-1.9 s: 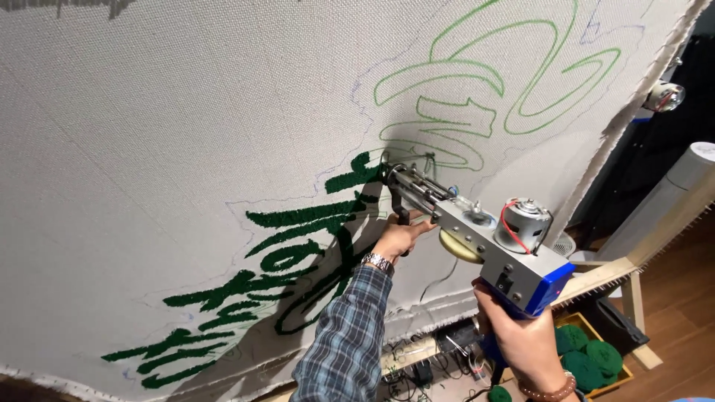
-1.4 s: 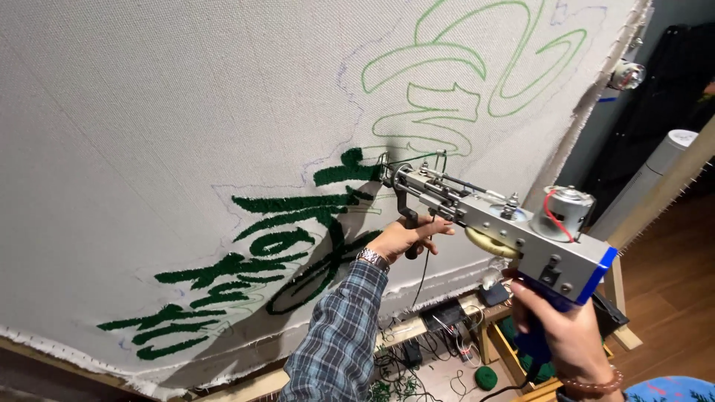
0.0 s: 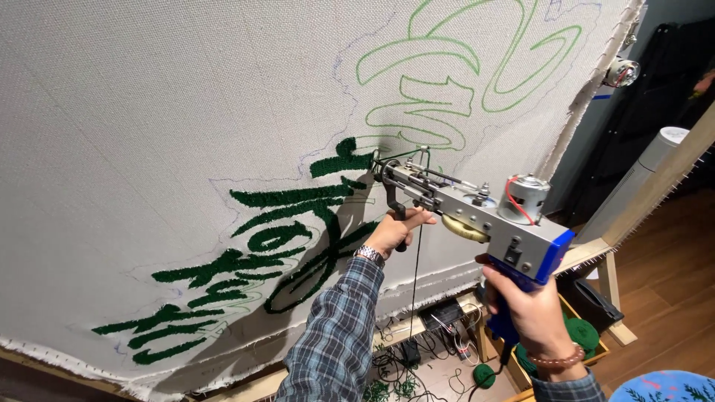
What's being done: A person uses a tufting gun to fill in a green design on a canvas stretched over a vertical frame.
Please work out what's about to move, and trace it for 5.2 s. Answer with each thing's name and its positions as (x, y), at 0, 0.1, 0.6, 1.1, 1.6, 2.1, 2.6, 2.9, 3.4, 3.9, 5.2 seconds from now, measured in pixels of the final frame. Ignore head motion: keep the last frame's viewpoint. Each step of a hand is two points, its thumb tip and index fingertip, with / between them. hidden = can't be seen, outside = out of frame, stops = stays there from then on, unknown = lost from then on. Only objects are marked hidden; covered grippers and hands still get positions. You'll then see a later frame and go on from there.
silver and blue tufting gun: (480, 220) (472, 216) (456, 213) (464, 215) (528, 239) (548, 249) (564, 250) (559, 251) (518, 248) (508, 236) (458, 208)
left hand: (430, 213)/(431, 219) (424, 207)/(428, 213) (409, 196)/(393, 209) (415, 196)/(411, 202) (457, 224)/(462, 233) (440, 228)/(442, 218) (385, 173)/(389, 173) (406, 234)/(413, 216) (454, 238)/(451, 240) (448, 230)/(446, 231) (415, 198)/(410, 196)
right hand: (485, 272)/(488, 277) (474, 269)/(476, 264) (449, 262)/(456, 253) (457, 260)/(459, 257) (535, 298)/(538, 302) (556, 309)/(562, 310) (567, 306)/(575, 304) (565, 310)/(572, 306) (531, 306)/(539, 308) (516, 292)/(524, 290) (451, 258)/(454, 249)

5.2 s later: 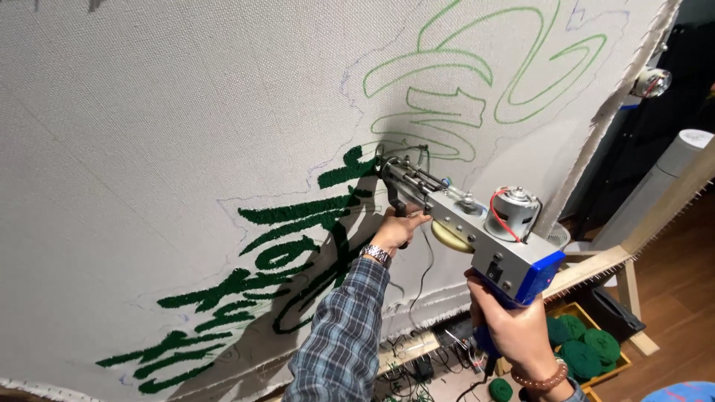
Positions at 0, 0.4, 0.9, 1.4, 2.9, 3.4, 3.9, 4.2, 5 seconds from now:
silver and blue tufting gun: (476, 230) (507, 244) (581, 277) (546, 268) (481, 228) (547, 258) (574, 287) (593, 294) (589, 293)
left hand: (428, 217)/(422, 214) (449, 233)/(446, 227) (486, 261)/(490, 258) (470, 258)/(472, 266) (433, 218)/(433, 222) (467, 244)/(472, 249) (476, 275)/(467, 255) (391, 201)/(401, 202) (413, 228)/(408, 223)
right hand: (471, 288)/(474, 277) (513, 306)/(516, 307) (594, 350)/(599, 343) (560, 339)/(567, 345) (483, 286)/(489, 267) (557, 324)/(563, 327) (589, 357)/(598, 358) (601, 358)/(611, 355) (598, 356)/(610, 350)

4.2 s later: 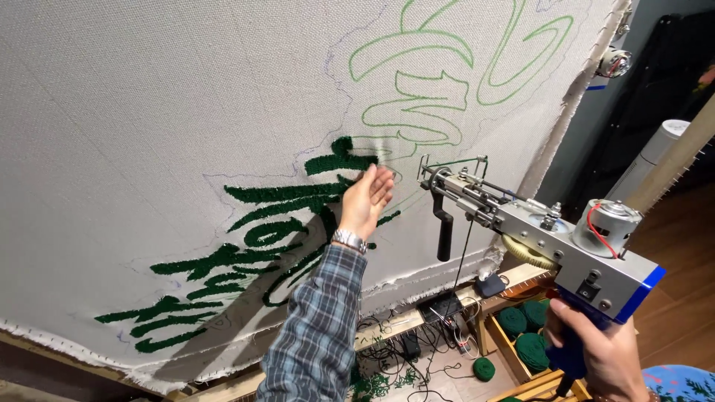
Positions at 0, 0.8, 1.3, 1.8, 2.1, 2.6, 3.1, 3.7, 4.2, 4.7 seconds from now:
silver and blue tufting gun: (550, 246) (545, 244) (548, 243) (549, 243) (543, 243) (543, 241) (547, 239) (547, 261) (527, 268) (513, 257)
left hand: (374, 169)/(384, 170) (394, 194)/(391, 190) (372, 162)/(371, 160) (381, 182)/(379, 182) (374, 165)/(373, 163) (395, 191)/(389, 184) (388, 200)/(392, 188) (434, 290)/(428, 269) (437, 272)/(431, 263) (432, 273)/(424, 268)
right hand: (552, 300)/(562, 299) (549, 298)/(561, 293) (552, 301)/(558, 295) (553, 303)/(560, 297) (550, 304)/(556, 300) (550, 303)/(557, 296) (556, 304)/(565, 299) (573, 331)/(570, 320) (565, 321)/(561, 305) (541, 310)/(546, 309)

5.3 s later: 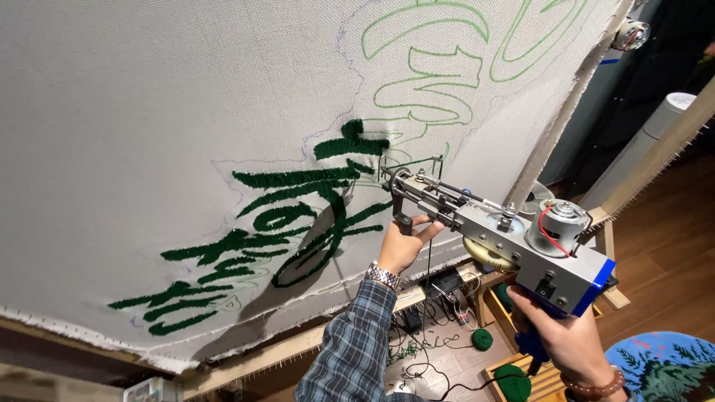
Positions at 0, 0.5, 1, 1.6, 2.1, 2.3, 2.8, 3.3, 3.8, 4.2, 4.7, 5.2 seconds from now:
silver and blue tufting gun: (507, 243) (499, 234) (488, 223) (460, 211) (444, 197) (444, 196) (450, 188) (496, 207) (515, 227) (518, 230) (504, 220) (489, 209)
left hand: (442, 225)/(429, 219) (437, 214)/(431, 213) (430, 208)/(425, 207) (413, 192)/(407, 190) (403, 180)/(402, 181) (403, 178)/(403, 180) (406, 174)/(402, 171) (437, 200)/(444, 203) (448, 219)/(455, 219) (448, 215)/(450, 222) (441, 215)/(445, 217) (436, 206)/(438, 208)
right hand: (512, 298)/(521, 285) (499, 282)/(505, 288) (488, 272)/(494, 269) (455, 258)/(471, 234) (439, 241)/(464, 213) (439, 239)/(461, 215) (444, 228)/(456, 206) (501, 258)/(508, 252) (518, 281)/(526, 276) (520, 285)/(524, 287) (506, 271)/(508, 272) (492, 259)/(499, 261)

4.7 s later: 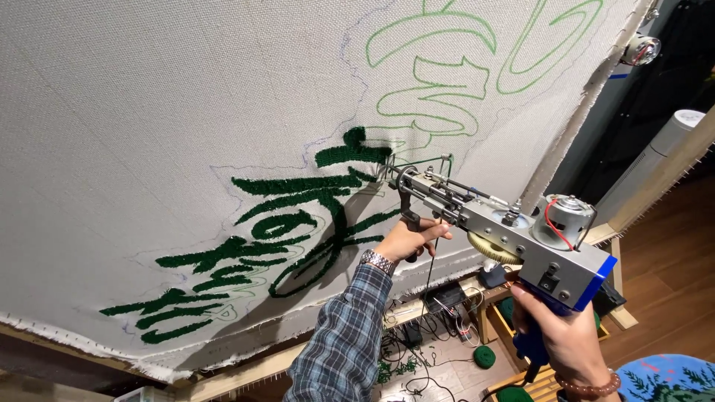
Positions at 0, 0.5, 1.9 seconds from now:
silver and blue tufting gun: (512, 236) (496, 223) (459, 198)
left hand: (446, 228)/(450, 230) (440, 219)/(443, 221) (414, 180)/(417, 190)
right hand: (515, 290)/(516, 291) (500, 277)/(506, 279) (458, 237)/(475, 221)

